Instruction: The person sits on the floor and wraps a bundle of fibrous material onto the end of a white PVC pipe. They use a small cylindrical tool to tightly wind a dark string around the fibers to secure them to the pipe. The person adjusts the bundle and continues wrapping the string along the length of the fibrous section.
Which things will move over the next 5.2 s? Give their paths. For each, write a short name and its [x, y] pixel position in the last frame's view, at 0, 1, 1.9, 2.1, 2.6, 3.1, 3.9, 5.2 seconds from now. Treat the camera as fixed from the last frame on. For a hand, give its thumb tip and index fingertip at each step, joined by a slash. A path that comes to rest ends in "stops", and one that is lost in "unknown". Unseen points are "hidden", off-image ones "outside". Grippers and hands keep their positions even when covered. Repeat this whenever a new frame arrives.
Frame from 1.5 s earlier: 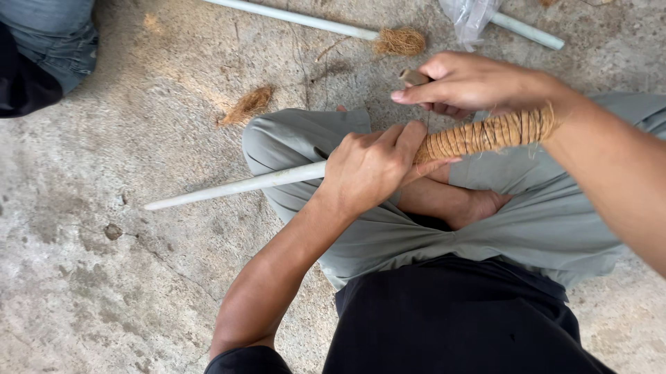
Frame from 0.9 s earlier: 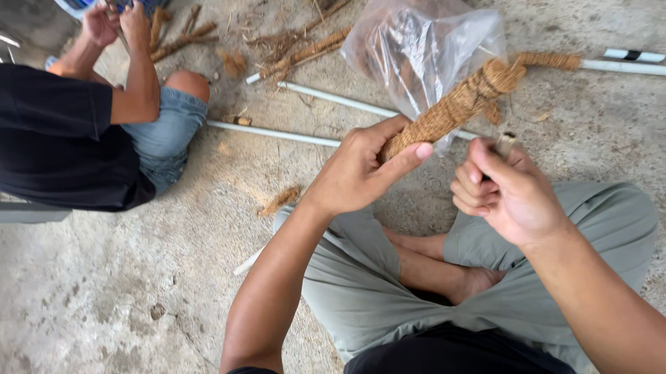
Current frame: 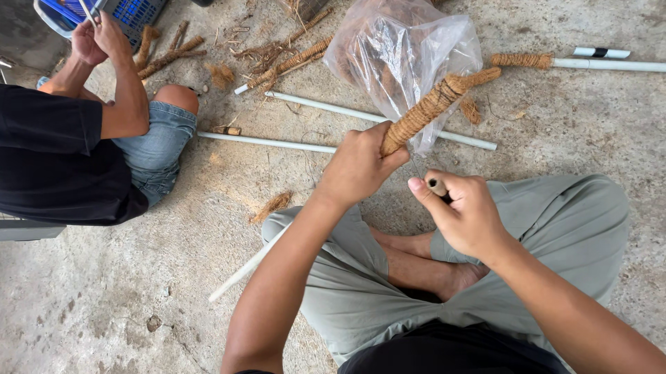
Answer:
white PVC pipe wrapped with coir fiber: [387, 145] [374, 200] [432, 181] [435, 165] [425, 154] [401, 134] [372, 127] [417, 200]
small tube spool of black string: [441, 191] [436, 157] [424, 145] [432, 123] hidden hidden [451, 131] [496, 136]
left hand: [406, 150]/[393, 143] [461, 207]/[444, 191] [446, 192]/[438, 148] [454, 175]/[447, 135] [465, 158]/[455, 142] [437, 141]/[426, 136] [394, 134]/[386, 131] [501, 223]/[503, 140]
right hand: [413, 184]/[439, 206] [430, 168]/[471, 171] [419, 157]/[407, 163] [436, 138]/[431, 145] [439, 129]/[417, 125] [428, 109]/[410, 114] [428, 134]/[446, 155] [484, 138]/[485, 150]

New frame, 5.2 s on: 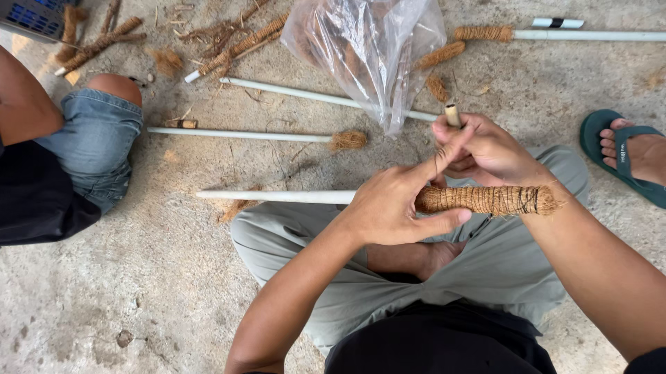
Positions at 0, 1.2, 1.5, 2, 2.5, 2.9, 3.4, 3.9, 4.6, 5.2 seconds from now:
white PVC pipe wrapped with coir fiber: [380, 198] [373, 201] [367, 194] [366, 172] [345, 158] [330, 155] [307, 175] [343, 207] [358, 181] [334, 161]
small tube spool of black string: [455, 123] [421, 105] [435, 127] [446, 145] [457, 163] [448, 165] [401, 194] [421, 157] [443, 139] [468, 118]
left hand: [463, 217]/[462, 130] [440, 215]/[422, 208] [432, 204]/[428, 184] [440, 175]/[420, 165] [408, 152]/[396, 136] [385, 144]/[370, 142] [382, 149]/[371, 154] [437, 229]/[412, 220] [449, 178]/[461, 105] [406, 93]/[450, 59]
right hand: [444, 126]/[445, 138] [405, 119]/[427, 129] [416, 129]/[426, 142] [437, 165]/[442, 177] [444, 156]/[446, 176] [430, 160]/[439, 178] [401, 196]/[404, 184] [414, 173]/[450, 165] [441, 163]/[446, 135] [446, 131]/[467, 128]

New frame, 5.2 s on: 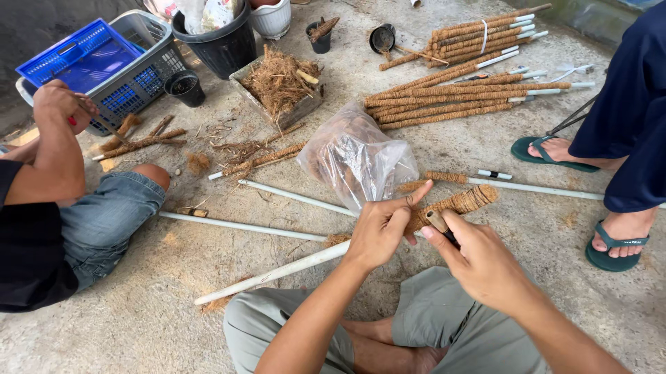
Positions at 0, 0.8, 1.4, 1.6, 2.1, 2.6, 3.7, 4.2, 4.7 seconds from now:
white PVC pipe wrapped with coir fiber: [349, 247] [348, 255] [351, 258] [354, 257] [361, 255] [362, 251] [358, 256] [327, 275] [305, 312]
small tube spool of black string: [443, 228] [439, 214] [437, 218] [442, 220] [440, 219] [421, 228] [432, 310] [434, 322] [451, 332]
left hand: [403, 206]/[430, 190] [435, 225]/[432, 204] [440, 230]/[428, 222] [444, 233]/[433, 221] [445, 229]/[440, 214] [444, 239]/[417, 231] [455, 320]/[433, 311] [460, 337]/[435, 331] [464, 347]/[450, 325]
right hand: [430, 234]/[443, 235] [449, 228]/[438, 209] [455, 228]/[439, 191] [447, 235]/[445, 220] [446, 233]/[441, 214] [453, 242]/[450, 230] [437, 242]/[434, 231] [437, 249]/[432, 244] [394, 281]/[395, 268]

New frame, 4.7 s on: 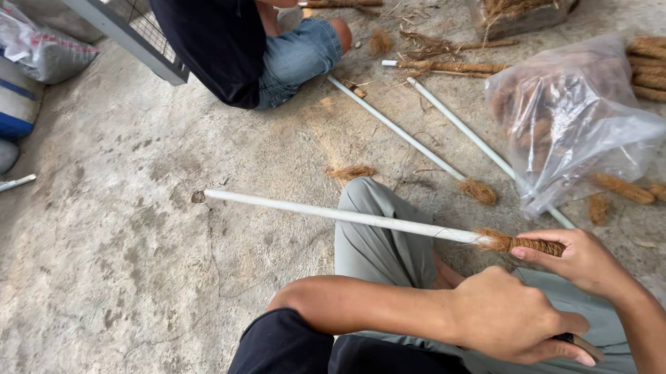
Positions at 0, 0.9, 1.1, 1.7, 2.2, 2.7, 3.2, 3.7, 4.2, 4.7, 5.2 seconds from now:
white PVC pipe wrapped with coir fiber: [401, 225] [446, 315] [456, 312] [495, 297] [462, 320] [457, 283] [463, 278] [477, 256] [486, 258] [476, 253] [483, 230]
small tube spool of black string: [570, 341] [559, 268] [561, 267] [530, 233] [504, 226] [473, 236] [488, 228] [540, 264] [542, 254] [561, 253] [557, 239]
left hand: [582, 366]/[569, 333] [594, 280]/[565, 274] [590, 279]/[565, 275] [541, 235]/[535, 246] [513, 229]/[512, 237] [482, 237]/[484, 245] [487, 219]/[476, 206] [507, 259]/[491, 243] [528, 258]/[515, 264] [509, 255]/[493, 262] [513, 234]/[493, 239]
right hand: [512, 252]/[518, 241] [518, 268]/[535, 280] [520, 270]/[538, 283] [624, 262]/[604, 252] [538, 297]/[524, 290] [486, 251]/[474, 243] [489, 237]/[482, 233] [530, 243]/[522, 256] [528, 242]/[508, 238] [535, 231]/[524, 250] [544, 220]/[539, 247]

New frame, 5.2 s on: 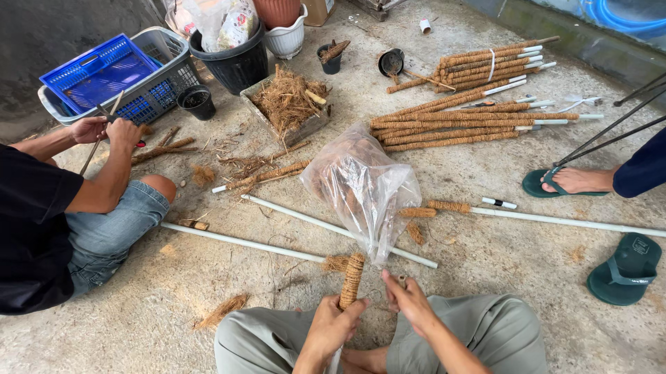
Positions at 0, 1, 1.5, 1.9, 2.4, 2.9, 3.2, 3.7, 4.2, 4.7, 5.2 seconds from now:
white PVC pipe wrapped with coir fiber: [343, 312] outside outside outside outside outside outside [329, 371] [285, 346] [284, 339] [313, 336]
small tube spool of black string: [402, 284] [382, 261] [392, 270] [398, 266] [398, 274] [411, 264] [426, 247] [427, 302] outside [424, 273] [427, 255]
left hand: [365, 303]/[355, 316] outside outside outside outside outside outside outside [324, 302]/[310, 316] [328, 302]/[324, 300] [342, 297]/[329, 306]
right hand: [386, 273]/[395, 296] [367, 268]/[396, 277] [378, 276]/[401, 290] [385, 272]/[399, 284] [387, 280]/[406, 289] [404, 255]/[400, 268] [426, 245]/[414, 243] outside outside [434, 261]/[422, 277] [435, 244]/[427, 260]

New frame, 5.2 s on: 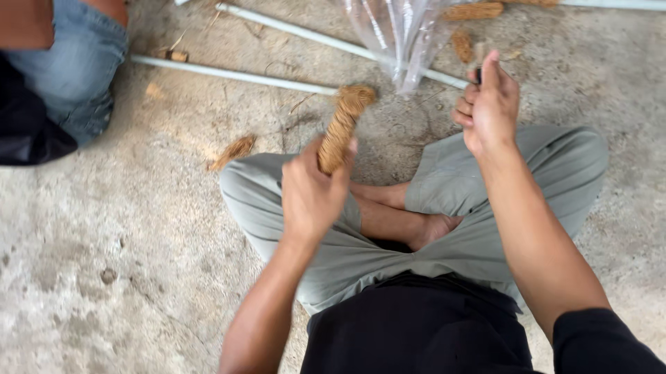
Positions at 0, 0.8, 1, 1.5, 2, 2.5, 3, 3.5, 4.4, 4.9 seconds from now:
white PVC pipe wrapped with coir fiber: [317, 192] [289, 183] [289, 195] [286, 194] [333, 194] [333, 196] [318, 252] [369, 227] [461, 194] [459, 198]
small tube spool of black string: [479, 73] [494, 127] [447, 67] [380, 255] [402, 127] [392, 182] [383, 180] [496, 110] [563, 110] [591, 110]
left hand: [352, 146]/[336, 156] [315, 123]/[312, 141] [331, 132]/[318, 141] [338, 134]/[327, 144] [388, 133]/[372, 139] [390, 124]/[367, 140] [360, 208]/[342, 197] [318, 199]/[331, 187] [366, 261]/[358, 257] [391, 230]/[400, 245]
right hand: [496, 53]/[476, 80] [495, 124]/[487, 165] [456, 78]/[445, 95] [393, 255]/[388, 250] [393, 141]/[399, 140] [381, 195]/[385, 190] [350, 186]/[346, 172] [457, 105]/[454, 110] [642, 85]/[613, 84] [570, 97]/[548, 101]

